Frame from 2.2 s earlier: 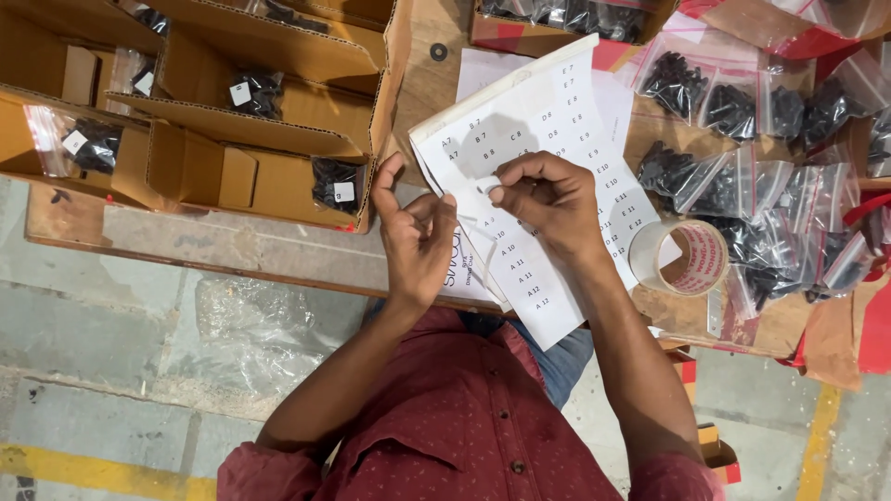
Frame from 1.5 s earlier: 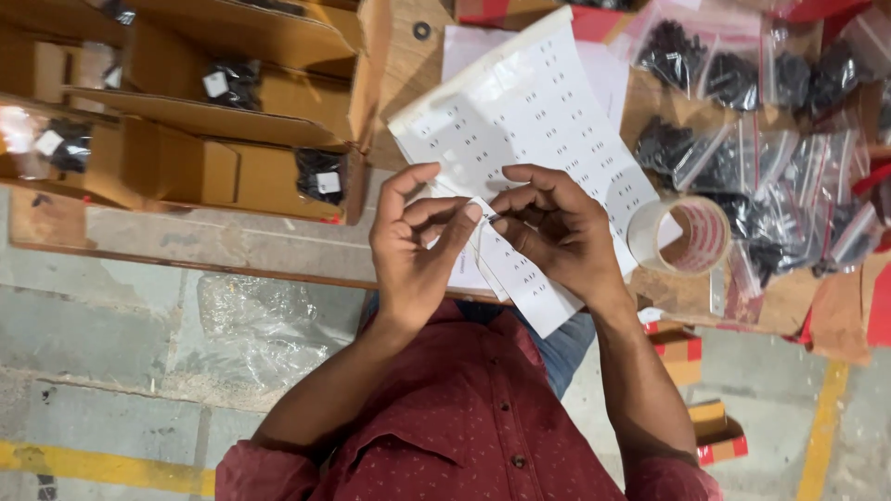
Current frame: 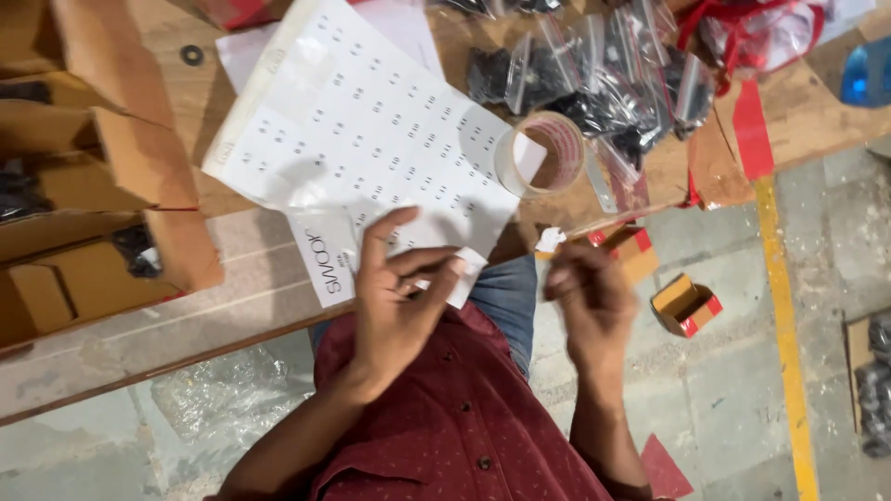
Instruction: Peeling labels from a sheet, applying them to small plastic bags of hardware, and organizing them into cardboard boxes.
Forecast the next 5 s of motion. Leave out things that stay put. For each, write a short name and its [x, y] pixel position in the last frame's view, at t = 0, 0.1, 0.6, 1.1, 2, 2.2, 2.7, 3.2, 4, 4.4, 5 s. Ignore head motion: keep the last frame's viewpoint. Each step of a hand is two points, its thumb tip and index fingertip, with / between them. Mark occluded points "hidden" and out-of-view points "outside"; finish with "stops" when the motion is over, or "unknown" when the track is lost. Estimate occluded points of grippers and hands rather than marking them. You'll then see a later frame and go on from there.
white printed label sheet: [369, 146] [369, 146] [369, 146] [369, 146] [369, 146] [369, 146] [369, 146] [369, 146] [369, 146] [369, 146] [404, 161]
small white sticker label: [468, 260] [487, 266] [499, 258] [505, 259] [454, 175] [450, 179] [444, 193] [319, 221] [146, 260] [138, 271] [126, 287]
clear zip bag of black hardware: hidden hidden hidden hidden [444, 161] [442, 168] [436, 185] [346, 250] [151, 260] [125, 270] [124, 283]
left hand: [453, 259]/[412, 209] [470, 273]/[431, 217] [326, 111]/[325, 75] outside [405, 159]/[420, 156] [404, 168]/[423, 162] [376, 183]/[399, 175] [318, 290]/[301, 256] [103, 283]/[66, 257] [172, 289]/[166, 299] [360, 241]/[367, 198]
right hand: [558, 272]/[566, 253] [501, 284]/[508, 264] [501, 275]/[504, 272] [512, 277]/[512, 279] [464, 181]/[472, 190] [453, 186]/[470, 187] [429, 207]/[447, 155] [351, 279]/[343, 263] [368, 299]/[357, 278] [374, 295]/[366, 279] [461, 246]/[461, 231]

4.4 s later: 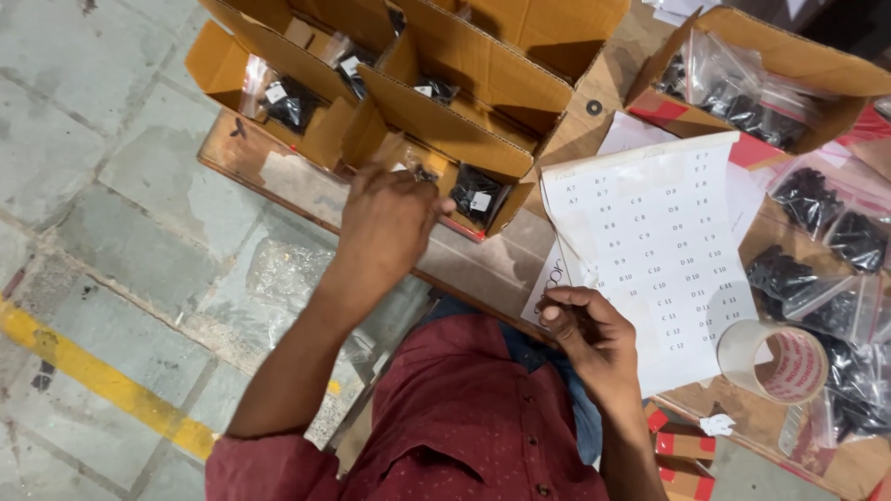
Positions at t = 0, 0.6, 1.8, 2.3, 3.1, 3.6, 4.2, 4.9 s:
white printed label sheet: [649, 255] [655, 245] [675, 263] [660, 253] [645, 251] [628, 255] [625, 247] [625, 247]
small white sticker label: hidden hidden hidden [582, 219] [573, 222] [647, 194] [696, 233] [778, 272]
left hand: [451, 201]/[431, 202] [559, 266]/[601, 245] [606, 234]/[617, 209] [576, 239]/[583, 221] [579, 246]/[573, 232] [569, 240]/[571, 228] [693, 90]/[699, 41] [733, 183]/[730, 176]
right hand: [550, 313]/[548, 297] [648, 332]/[657, 322] [635, 325]/[644, 319] [603, 262]/[603, 230] [590, 252]/[590, 222] [668, 203]/[661, 196] [722, 243]/[709, 240] [808, 288]/[800, 286]

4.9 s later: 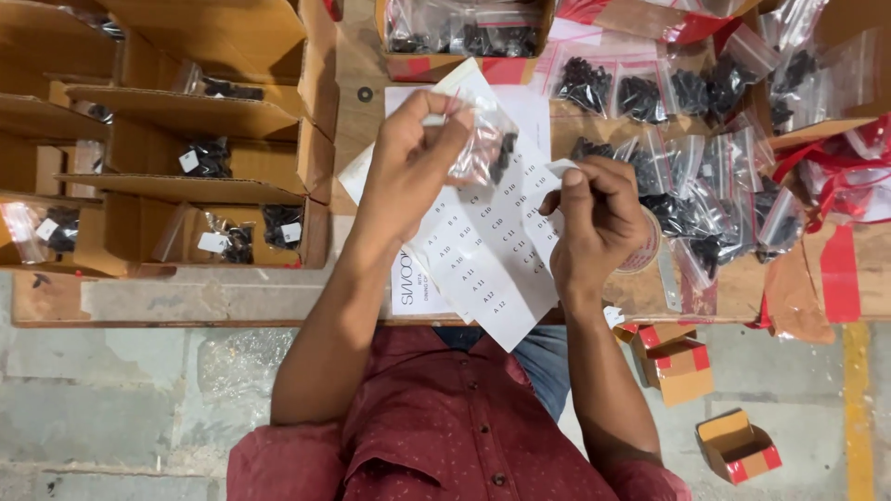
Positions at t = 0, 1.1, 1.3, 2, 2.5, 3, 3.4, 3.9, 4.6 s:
white printed label sheet: [473, 209] [473, 209] [473, 209] [473, 209] [473, 209] [473, 209] [482, 195] stops
small white sticker label: [560, 168] [499, 216] [465, 205] [359, 172] [295, 152] stops
clear zip bag of black hardware: [477, 143] [501, 210] [494, 220] [170, 157] [291, 165] stops
small white sticker label: hidden hidden hidden [376, 182] [376, 182] [376, 182] hidden hidden [396, 191]
left hand: [466, 117]/[470, 109] [470, 201]/[478, 198] [454, 210]/[455, 200] [137, 145]/[136, 119] [171, 131]/[181, 137] [380, 262]/[386, 235] [399, 190]/[366, 145] [391, 209]/[354, 179] [406, 217]/[336, 183]
right hand: [573, 174]/[571, 175] [509, 207]/[520, 176] [507, 205]/[515, 193] [456, 198]/[459, 188] [443, 203]/[444, 193] [448, 203]/[448, 194] [460, 199]/[459, 191] [450, 205]/[444, 188] [425, 209]/[387, 185]

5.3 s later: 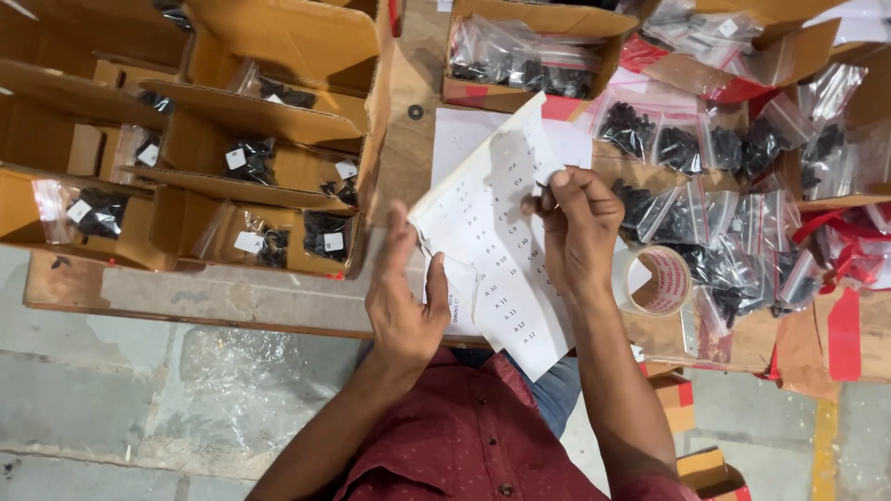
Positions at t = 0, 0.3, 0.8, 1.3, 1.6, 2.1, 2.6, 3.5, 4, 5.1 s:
small white sticker label: [547, 175] [542, 213] [530, 242] [542, 223] [549, 222] [595, 216] [543, 191] [500, 223] hidden [290, 88]
clear zip bag of black hardware: hidden hidden hidden hidden hidden [560, 103] [549, 180] [514, 222] [500, 213] [287, 92]
left hand: [441, 255]/[409, 226] [508, 253]/[499, 218] [515, 249]/[477, 198] [489, 118]/[502, 95] [488, 36]/[495, 19] [544, 80]/[533, 88] [538, 175]/[535, 174] [486, 215]/[485, 212] [449, 264]/[425, 226] [451, 272]/[442, 240]
right hand: [563, 179]/[554, 184] [557, 219]/[549, 211] [554, 281]/[580, 233] [548, 228]/[546, 224] [551, 229]/[547, 223] [597, 226]/[592, 218] [548, 199]/[563, 197] [504, 246]/[510, 221] [509, 208]/[504, 194] [372, 63]/[350, 53]

